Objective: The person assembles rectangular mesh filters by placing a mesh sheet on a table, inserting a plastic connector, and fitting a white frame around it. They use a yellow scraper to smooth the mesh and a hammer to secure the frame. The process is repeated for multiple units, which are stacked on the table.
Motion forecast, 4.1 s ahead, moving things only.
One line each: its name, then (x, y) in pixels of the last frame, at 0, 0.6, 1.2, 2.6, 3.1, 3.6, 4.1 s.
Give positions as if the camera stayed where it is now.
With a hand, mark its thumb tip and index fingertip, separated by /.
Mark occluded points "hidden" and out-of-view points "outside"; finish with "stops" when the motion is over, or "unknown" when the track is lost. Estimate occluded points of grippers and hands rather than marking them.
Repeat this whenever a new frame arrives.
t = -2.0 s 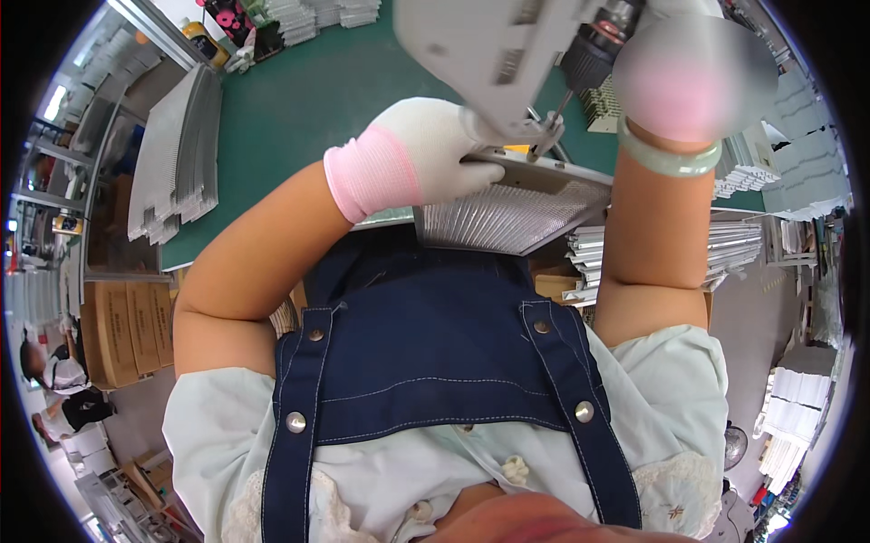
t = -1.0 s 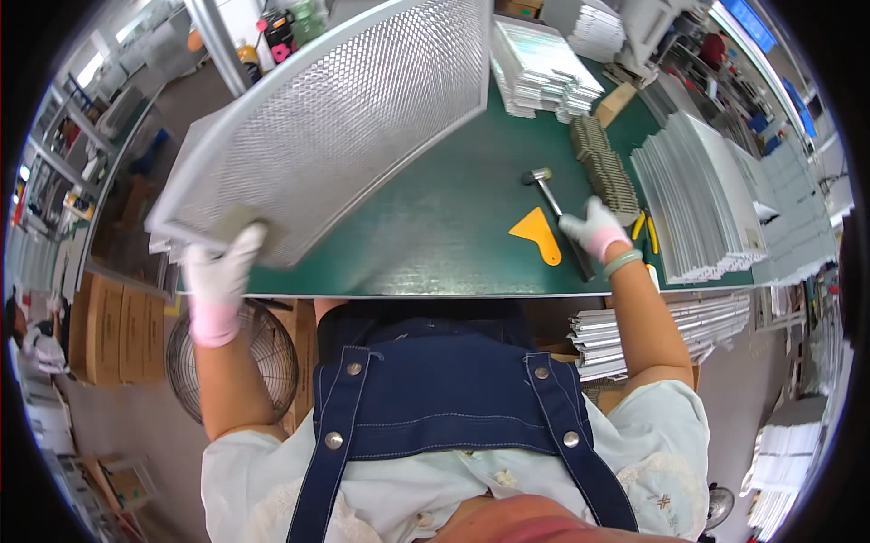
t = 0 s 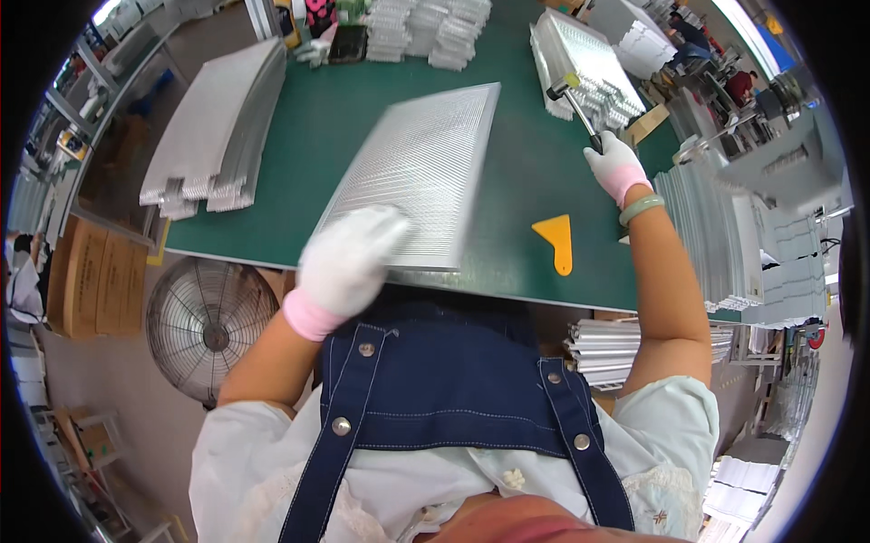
framed metal mesh filter: (415, 176) (422, 203) (541, 191) (750, 236) hidden hidden hidden
black-handled hammer: (587, 125) (529, 144) hidden (550, 164) stops
notched metal mesh sheet: hidden hidden hidden (207, 113) (150, 113) (435, 191) (420, 181)
left hand: (379, 248)/(399, 224) (425, 293)/(446, 272) (487, 300)/(504, 253) (146, 173)/(137, 165) (118, 163)/(128, 143) (402, 242)/(368, 228) outside
right hand: (587, 150)/(596, 146) (533, 159)/(542, 153) (596, 244)/(591, 242) (502, 275)/(519, 247) (516, 273)/(534, 250) (461, 265)/(467, 228) (453, 266)/(459, 229)

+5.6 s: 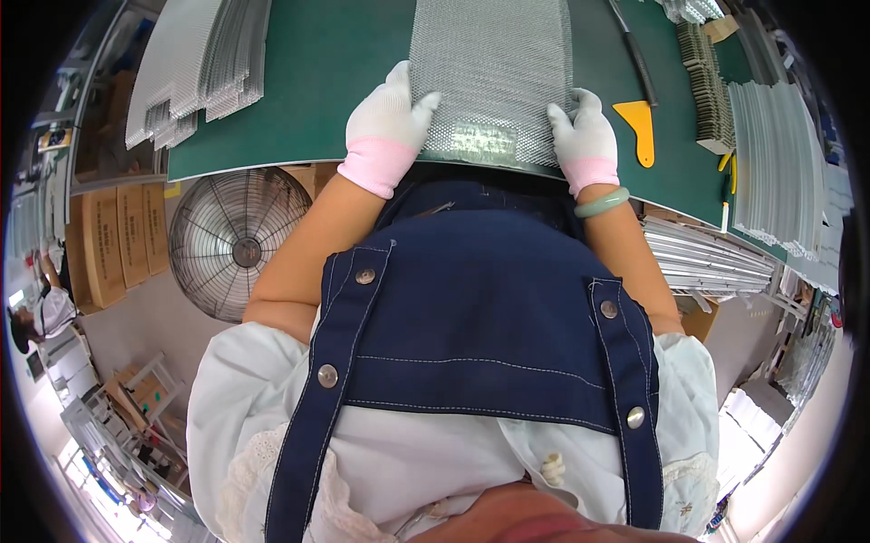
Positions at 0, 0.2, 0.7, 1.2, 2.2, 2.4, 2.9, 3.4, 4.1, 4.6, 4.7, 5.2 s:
left hand: (437, 95)/(401, 67) (437, 100)/(402, 74) (431, 97)/(426, 59) (418, 137)/(424, 81) (421, 140)/(417, 85) (418, 140)/(415, 87) (418, 139)/(415, 86) (412, 144)/(411, 86) (415, 139)/(414, 87) stops
right hand: (551, 106)/(576, 95) (547, 106)/(573, 96) (548, 110)/(565, 81) (586, 10)/(589, 13) outside outside outside outside/(734, 2) unknown

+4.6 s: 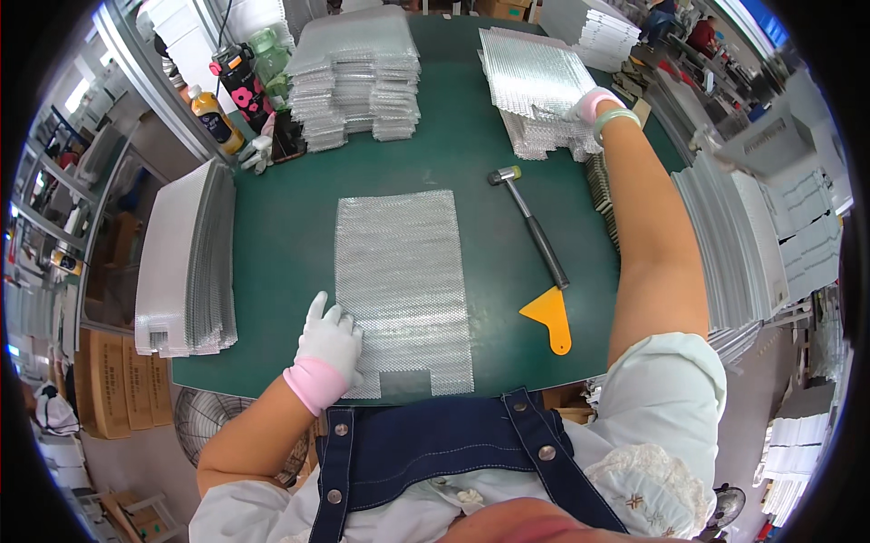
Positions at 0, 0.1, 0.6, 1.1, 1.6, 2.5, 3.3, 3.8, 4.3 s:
notched metal mesh sheet: (536, 75) (534, 74) (553, 9) (423, 277) (403, 311) (410, 295) stops
left hand: (356, 378)/(348, 335) (355, 380)/(348, 335) (357, 379)/(350, 331) (301, 348)/(316, 282) (362, 346)/(301, 310) (378, 337)/(338, 326) (375, 361)/(349, 347) (386, 404)/(382, 386) (383, 419)/(371, 394)
right hand: (563, 121)/(584, 108) (563, 119)/(585, 107) (585, 61)/(602, 44) (472, 348)/(550, 262) (448, 354)/(490, 309) (446, 345)/(478, 320) (446, 357)/(467, 339) (530, 328)/(529, 314) (653, 266)/(659, 257)

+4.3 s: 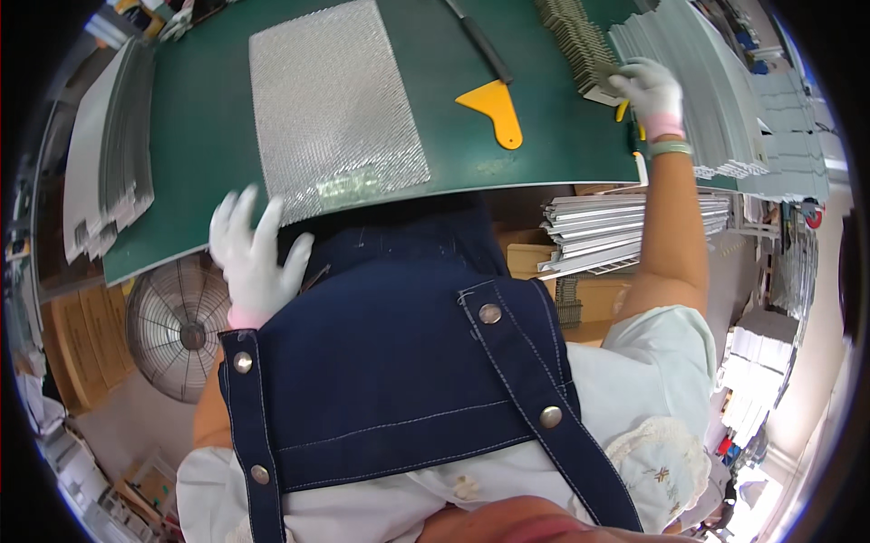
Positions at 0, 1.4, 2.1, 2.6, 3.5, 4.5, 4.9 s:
notched metal mesh sheet: (337, 109) (337, 109) (337, 109) (354, 108) (351, 116) (361, 132) (342, 128)
gray-green plastic connector: (606, 84) (351, 217) (350, 214) (342, 214) (361, 201) (374, 213) (382, 208)
left hand: (303, 235)/(282, 195) (312, 213)/(332, 204) (321, 220)/(334, 218) (333, 166)/(342, 122) (355, 166)/(356, 114) (367, 180)/(373, 133) (378, 230)/(391, 158)
right hand: (617, 78)/(623, 72) (370, 219)/(365, 210) (394, 183)/(386, 196) (345, 215)/(340, 236) (368, 192)/(360, 217) (382, 205)/(373, 217) (453, 229)/(448, 222)

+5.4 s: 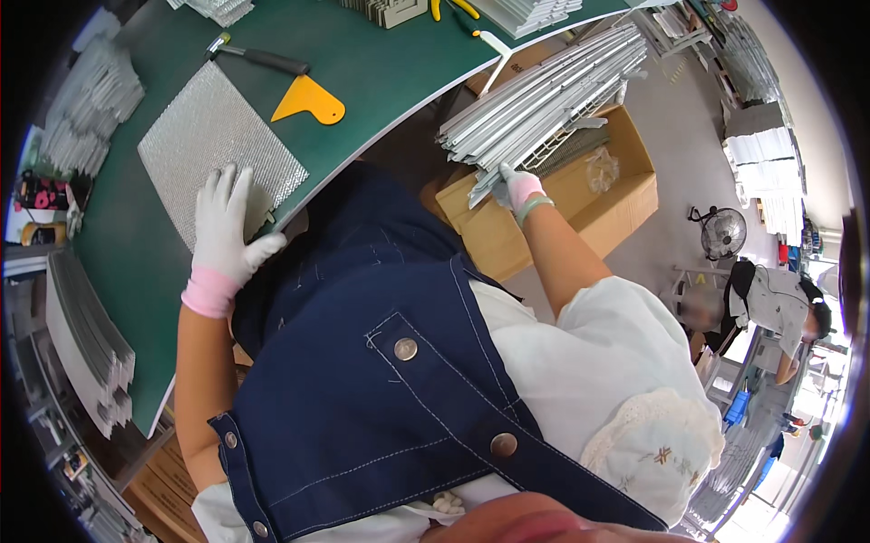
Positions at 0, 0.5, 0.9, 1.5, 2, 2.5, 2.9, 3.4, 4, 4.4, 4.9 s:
notched metal mesh sheet: (217, 152) (191, 186) (191, 186) (191, 186) (191, 186) (191, 186) (191, 186) (191, 186) (215, 222) (216, 225) (227, 229)
gray-green plastic connector: (261, 217) (239, 243) (239, 243) (239, 243) (239, 243) (239, 243) (239, 243) (239, 243) (258, 273) (254, 269) (258, 277)
white metal frame strip: (492, 181) (423, 189) (303, 206) (300, 270) (306, 281) (317, 275) (318, 284) (320, 286) (323, 288) (313, 287) (306, 274)
left hand: (289, 242)/(243, 169) (414, 247)/(418, 157) (62, 290)/(96, 263) (216, 274)/(196, 253) (227, 286)/(231, 307) (242, 286)/(254, 284) (242, 298)/(252, 288) (244, 305)/(252, 293) (243, 305)/(255, 292) (236, 302)/(236, 280) (233, 298)/(235, 284)
right hand: (502, 162)/(497, 171) (446, 160)/(427, 170) (546, 78)/(550, 57) (325, 155)/(306, 71) (301, 168)/(293, 131) (306, 174)/(298, 124) (326, 209)/(332, 175) (329, 208)/(331, 206) (332, 198)/(331, 195) (316, 198)/(315, 194) (319, 192)/(313, 196)

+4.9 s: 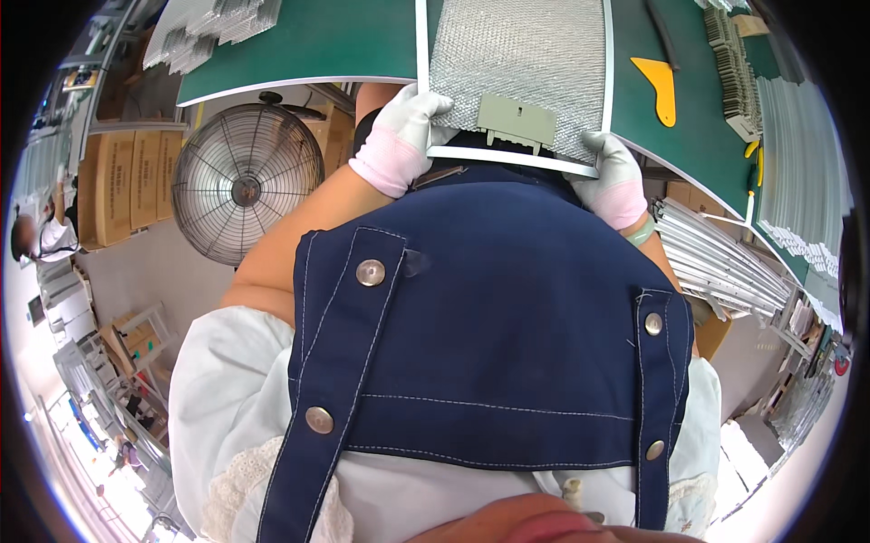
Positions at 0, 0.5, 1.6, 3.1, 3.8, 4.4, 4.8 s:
notched metal mesh sheet: (521, 57) (512, 85) (519, 92) (524, 94) (511, 91) outside outside
gray-green plastic connector: (517, 119) (505, 144) (513, 143) (522, 142) (507, 142) (592, 68) hidden
white metal frame strip: (514, 157) (513, 153) (517, 152) (513, 152) (506, 167) (509, 191) (668, 191)
left hand: (443, 97)/(448, 90) (450, 107)/(451, 93) (465, 133)/(479, 111) (465, 103)/(476, 99) (452, 94)/(459, 94) (452, 102)/(465, 101) (505, 61)/(526, 67)
right hand: (591, 130)/(580, 124) (588, 125)/(580, 119) (581, 129)/(573, 122) (578, 135)/(569, 132) (579, 137)/(562, 127) (597, 126)/(581, 111) (708, 94)/(677, 62)

